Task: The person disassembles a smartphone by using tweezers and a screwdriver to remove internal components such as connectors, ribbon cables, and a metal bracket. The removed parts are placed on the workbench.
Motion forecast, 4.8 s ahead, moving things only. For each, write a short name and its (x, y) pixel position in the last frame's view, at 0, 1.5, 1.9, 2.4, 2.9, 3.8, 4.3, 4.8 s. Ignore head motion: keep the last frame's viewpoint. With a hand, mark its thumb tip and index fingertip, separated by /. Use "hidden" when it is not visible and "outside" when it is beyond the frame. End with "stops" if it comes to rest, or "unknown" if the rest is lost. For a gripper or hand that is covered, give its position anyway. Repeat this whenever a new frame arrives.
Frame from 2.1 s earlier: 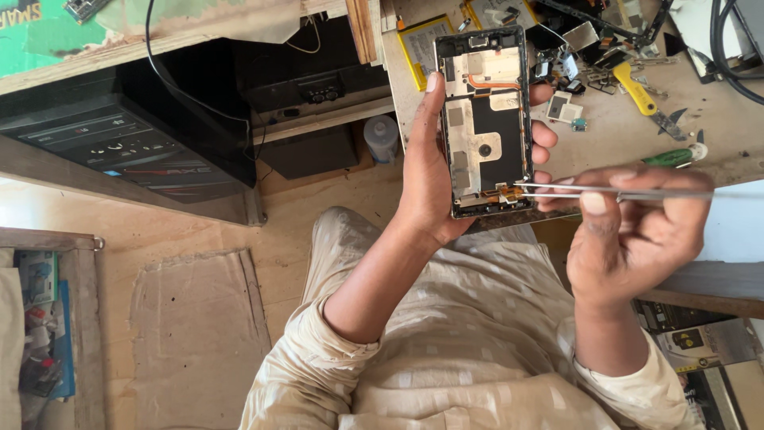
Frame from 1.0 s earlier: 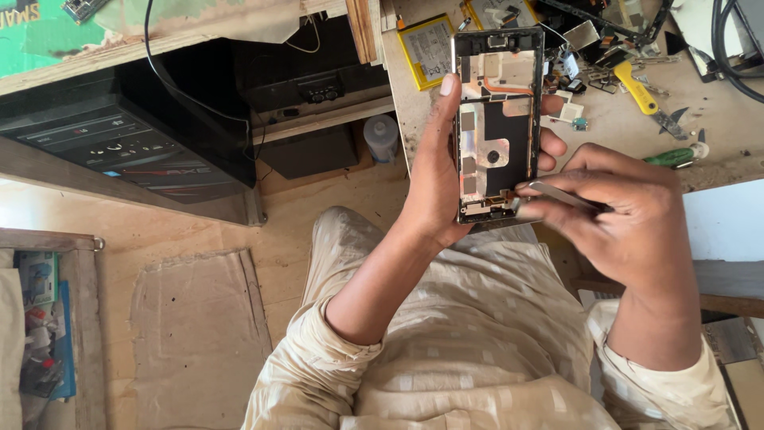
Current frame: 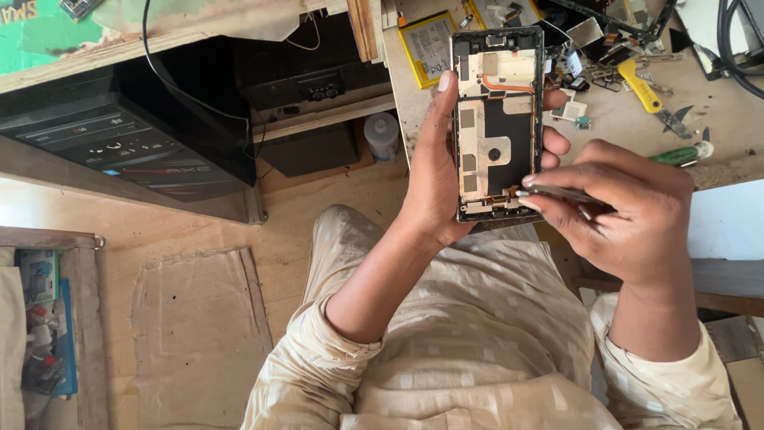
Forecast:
opened smartphone frame: (498, 124) (499, 121) (494, 120) (489, 119) (488, 115) (514, 129) (518, 130) (519, 132)
metal tweezers: (561, 193) (549, 155) (571, 123) (567, 158) (538, 176) (567, 122) (546, 137) (585, 117)
orange and black flex ribbon cable: (519, 149) (517, 143) (518, 145) (515, 141) (509, 132) (528, 157) (529, 165) (530, 158)
left hand: (441, 74)/(552, 104) (447, 78)/(531, 86) (442, 78)/(531, 84) (435, 79)/(529, 89) (438, 84)/(526, 82) (469, 84)/(535, 101) (475, 86)/(543, 110) (482, 83)/(554, 121)
right hand: (529, 187)/(542, 171) (516, 156)/(533, 152) (532, 139)/(548, 145) (536, 156)/(543, 141) (512, 172)/(523, 152) (525, 109)/(537, 107) (537, 131)/(531, 121) (560, 131)/(546, 124)

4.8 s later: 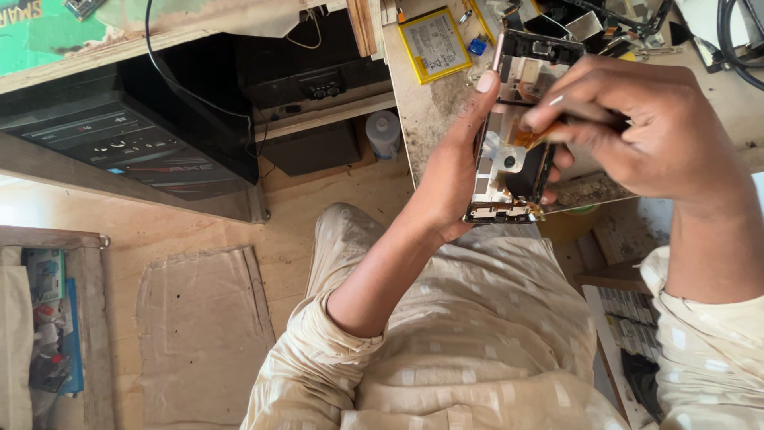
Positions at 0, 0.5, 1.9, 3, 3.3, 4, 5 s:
opened smartphone frame: (519, 127) (518, 129) (524, 133) (507, 126) (507, 123) (504, 122) (527, 115)
metal tweezers: (585, 111) (559, 131) (570, 172) (684, 143) (605, 139) (609, 161) (601, 143)
orange and black flex ribbon cable: (530, 153) (535, 159) (555, 178) (552, 137) (557, 122) (559, 120) (577, 128)
left hand: (482, 78)/(554, 116) (485, 79)/(554, 117) (502, 82)/(543, 117) (463, 104)/(527, 104) (475, 133)/(523, 105) (479, 134)/(516, 87) (507, 145)/(505, 98)
right hand: (559, 125)/(545, 119) (589, 126)/(541, 124) (615, 143)/(550, 150) (591, 149)/(632, 104) (538, 137)/(565, 131) (542, 117)/(559, 128) (543, 112)/(561, 102)

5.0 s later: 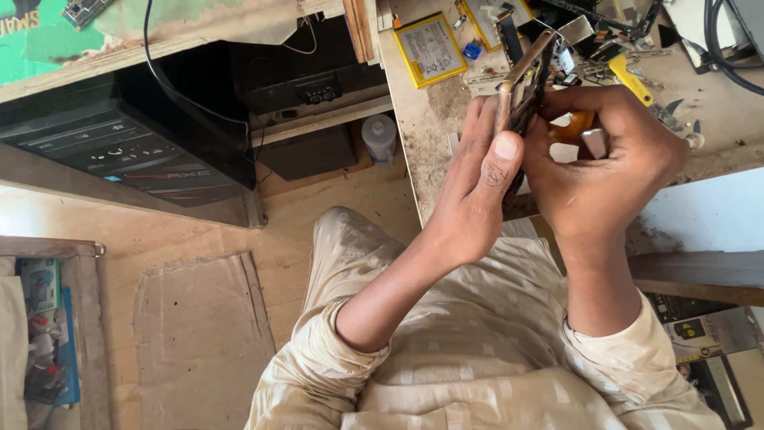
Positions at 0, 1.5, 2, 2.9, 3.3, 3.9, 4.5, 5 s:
opened smartphone frame: (522, 117) (520, 117) (529, 109) (529, 110) (522, 110) (483, 124) (488, 124) (445, 118)
metal tweezers: (594, 143) (607, 127) (609, 125) (652, 135) (658, 154) (727, 152) (685, 143) (710, 98)
orange and black flex ribbon cable: (571, 129) (567, 135) (573, 134) (546, 148) (555, 155) (664, 143) (635, 132) (613, 70)
left hand: (503, 147)/(500, 101) (502, 130)/(518, 109) (516, 130)/(524, 108) (515, 121)/(540, 103) (506, 122)/(531, 104) (425, 97)/(525, 93) (425, 98)/(530, 97) (378, 97)/(485, 80)
right hand: (538, 114)/(555, 104) (540, 105)/(552, 104) (543, 102)/(557, 113) (567, 110)/(574, 114) (592, 116)/(599, 122) (731, 105)/(728, 110) (716, 104)/(709, 104) (696, 52)/(698, 57)

